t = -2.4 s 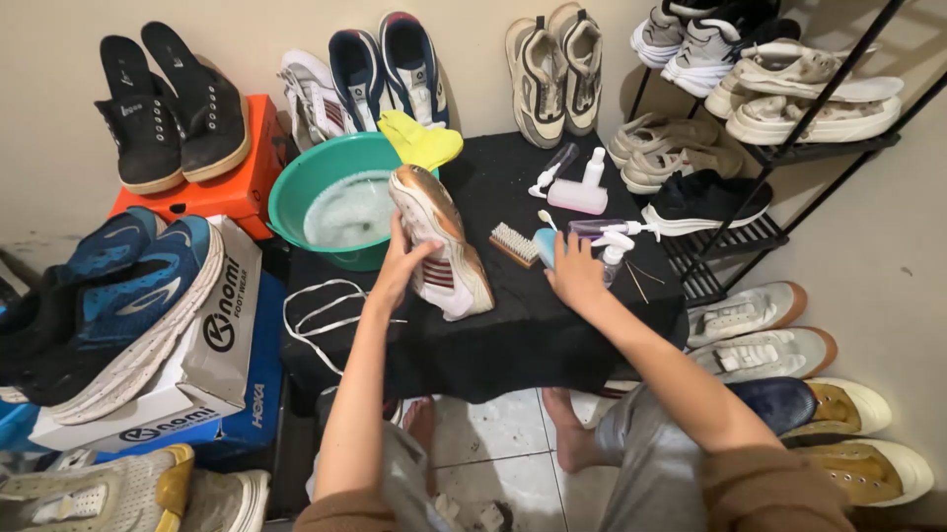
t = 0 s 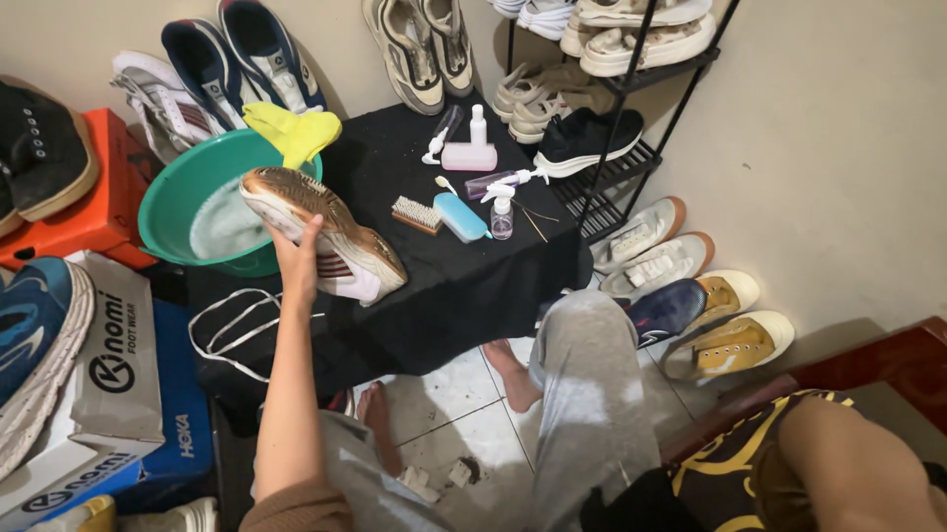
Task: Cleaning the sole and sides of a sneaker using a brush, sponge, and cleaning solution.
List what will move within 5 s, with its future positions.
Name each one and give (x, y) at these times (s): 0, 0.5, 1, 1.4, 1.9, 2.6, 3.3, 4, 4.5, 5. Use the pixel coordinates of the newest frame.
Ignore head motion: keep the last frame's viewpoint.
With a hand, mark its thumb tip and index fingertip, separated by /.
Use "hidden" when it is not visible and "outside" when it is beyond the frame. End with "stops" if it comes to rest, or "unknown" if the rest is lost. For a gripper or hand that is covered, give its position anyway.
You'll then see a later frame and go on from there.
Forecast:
white sneaker with maroon stripes and brown sole: (326, 236) (321, 241) (312, 257) (314, 246) (326, 246) (308, 240) (312, 240) (303, 244) (303, 248) (288, 241)
light blue scrub brush: (460, 217) (460, 217) (460, 217) (460, 217) (460, 217) (437, 223) (382, 216) (382, 256) (374, 252) (382, 257)
left hand: (327, 213)/(265, 204) (323, 214)/(264, 207) (314, 225)/(253, 221) (311, 216)/(258, 211) (321, 231)/(284, 196) (299, 210)/(253, 196) (277, 205)/(236, 194) (274, 210)/(232, 199) (257, 216)/(223, 215) (247, 213)/(203, 222)

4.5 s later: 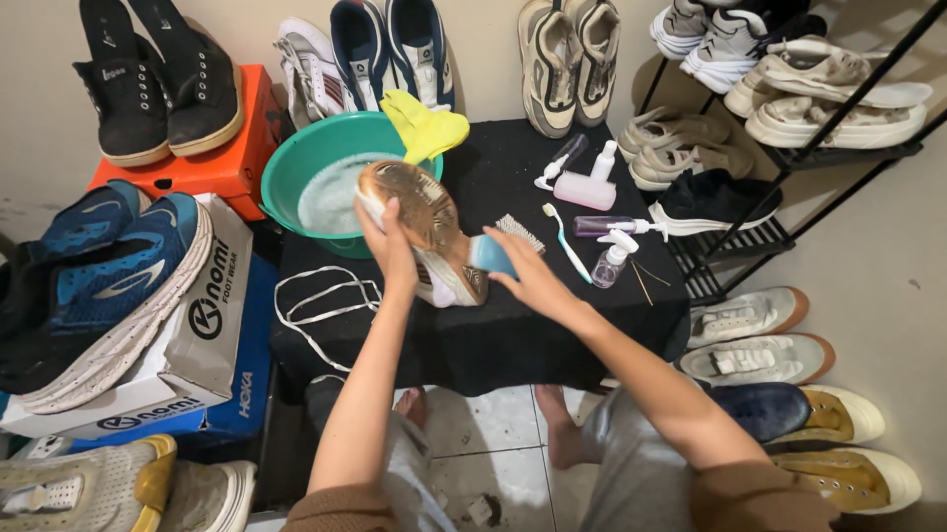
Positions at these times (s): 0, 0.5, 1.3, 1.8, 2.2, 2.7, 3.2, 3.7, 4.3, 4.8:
light blue scrub brush: (491, 256) (496, 262) (478, 256) (483, 255) (482, 236) (488, 229) (499, 217) stops
left hand: (394, 192)/(358, 181) (384, 187)/(339, 183) (409, 186)/(359, 174) (414, 194)/(363, 174) (412, 200)/(364, 176) (415, 207)/(368, 179) (426, 212)/(379, 177) (416, 210)/(371, 180) stops
right hand: (488, 274)/(488, 225) (494, 280)/(486, 234) (483, 278)/(471, 235) (485, 274)/(474, 234) (478, 259)/(487, 206) (481, 260)/(495, 208) (487, 240)/(513, 197) stops

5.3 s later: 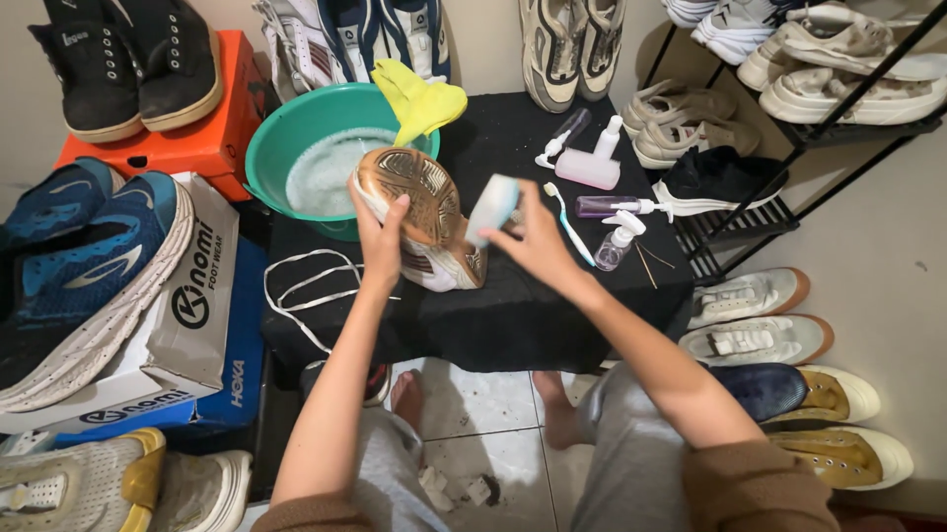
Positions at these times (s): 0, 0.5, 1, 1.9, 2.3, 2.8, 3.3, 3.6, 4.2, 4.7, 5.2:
light blue scrub brush: (493, 208) (498, 219) (486, 247) (490, 238) (494, 236) (497, 231) (511, 212) (492, 246) stops
left hand: (406, 195)/(357, 163) (390, 185)/(338, 166) (395, 183)/(341, 164) (399, 187)/(348, 166) (415, 190)/(363, 162) (422, 194)/(373, 163) (425, 192)/(378, 160) (405, 186)/(362, 165) (409, 186)/(372, 162) (404, 186)/(364, 166) (417, 185)/(375, 156)
right hand: (481, 235)/(506, 191) (484, 247)/(510, 201) (482, 276)/(495, 225) (477, 262)/(499, 214) (480, 259)/(505, 212) (484, 255)/(511, 209) (491, 243)/(522, 197) (480, 270)/(501, 218) stops

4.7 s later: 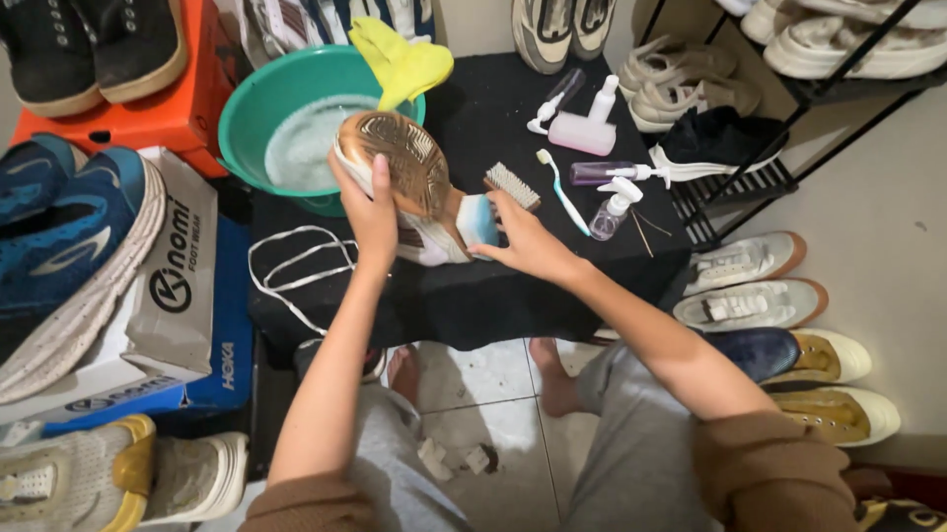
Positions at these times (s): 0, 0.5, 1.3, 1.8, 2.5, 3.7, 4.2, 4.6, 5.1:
white sneaker with maroon stripes and brown sole: (404, 186) (411, 181) (425, 190) (436, 194) (448, 195) (445, 192) (452, 196) (462, 199) (471, 199)
light blue scrub brush: (476, 222) (480, 220) (490, 187) (498, 184) (491, 194) (492, 188) (503, 178) (515, 173) (528, 178)
left hand: (386, 159)/(342, 139) (399, 158)/(353, 127) (420, 174)/(372, 138) (429, 185)/(387, 140) (422, 196)/(409, 136) (441, 183)/(403, 133) (462, 189)/(425, 136) (488, 207)/(444, 145) (504, 208)/(460, 147)
right hand: (468, 248)/(487, 192) (472, 245)/(487, 190) (472, 216)/(500, 159) (474, 215)/(502, 148) (468, 226)/(492, 158) (484, 210)/(501, 147) (496, 190)/(517, 128) (502, 187)/(532, 126) (511, 191)/(545, 135)

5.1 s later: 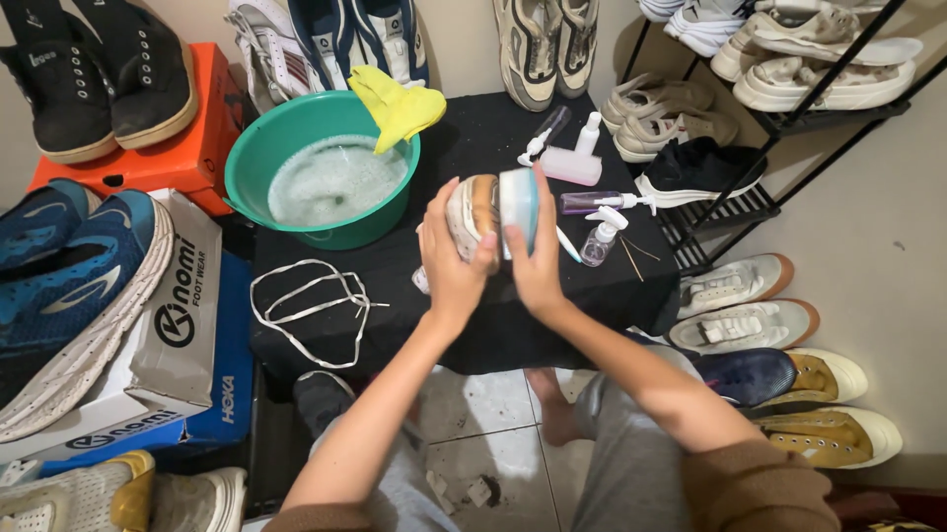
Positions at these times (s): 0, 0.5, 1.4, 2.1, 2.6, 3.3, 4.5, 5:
white sneaker with maroon stripes and brown sole: (466, 229) (474, 232) (466, 222) (469, 233) (465, 231) (480, 232) (450, 247) (449, 248)
light blue scrub brush: (519, 208) (533, 199) (523, 210) (522, 208) (514, 212) (528, 186) (536, 221) (532, 232)
left hand: (497, 237)/(454, 181) (516, 241)/(474, 184) (499, 229)/(459, 177) (499, 242)/(463, 186) (489, 239)/(455, 185) (530, 250)/(474, 184) (508, 265)/(474, 205) (510, 265)/(475, 204)
right hand: (504, 221)/(534, 167) (519, 212)/(550, 153) (513, 223)/(542, 167) (518, 227)/(544, 173) (505, 227)/(534, 172) (527, 189)/(541, 141) (517, 254)/(513, 209) (512, 255)/(512, 212)

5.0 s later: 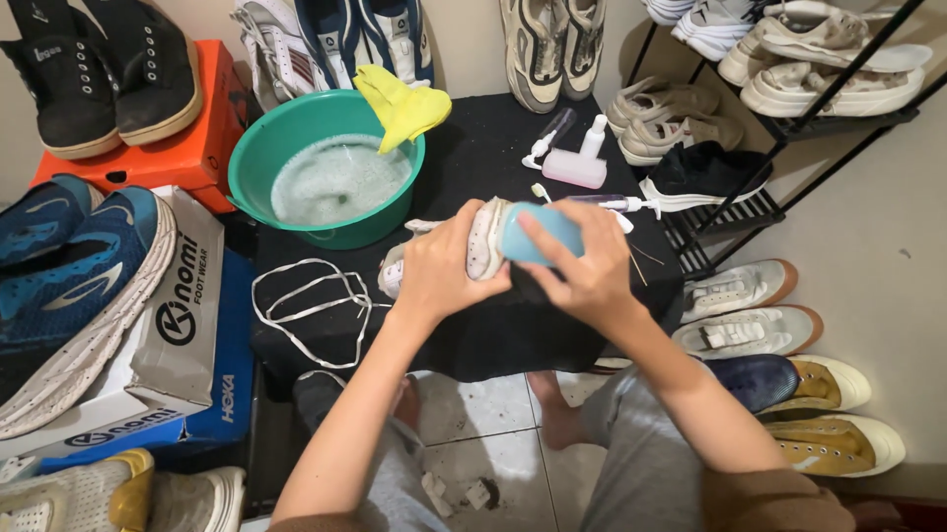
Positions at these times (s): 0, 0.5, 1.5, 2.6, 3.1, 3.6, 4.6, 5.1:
right hand: (518, 257)/(519, 213) (509, 254)/(514, 207) (503, 254)/(514, 207) (498, 247)/(510, 196) (501, 246)/(514, 193) (512, 240)/(526, 187) (514, 244)/(528, 189) (513, 255)/(520, 206)

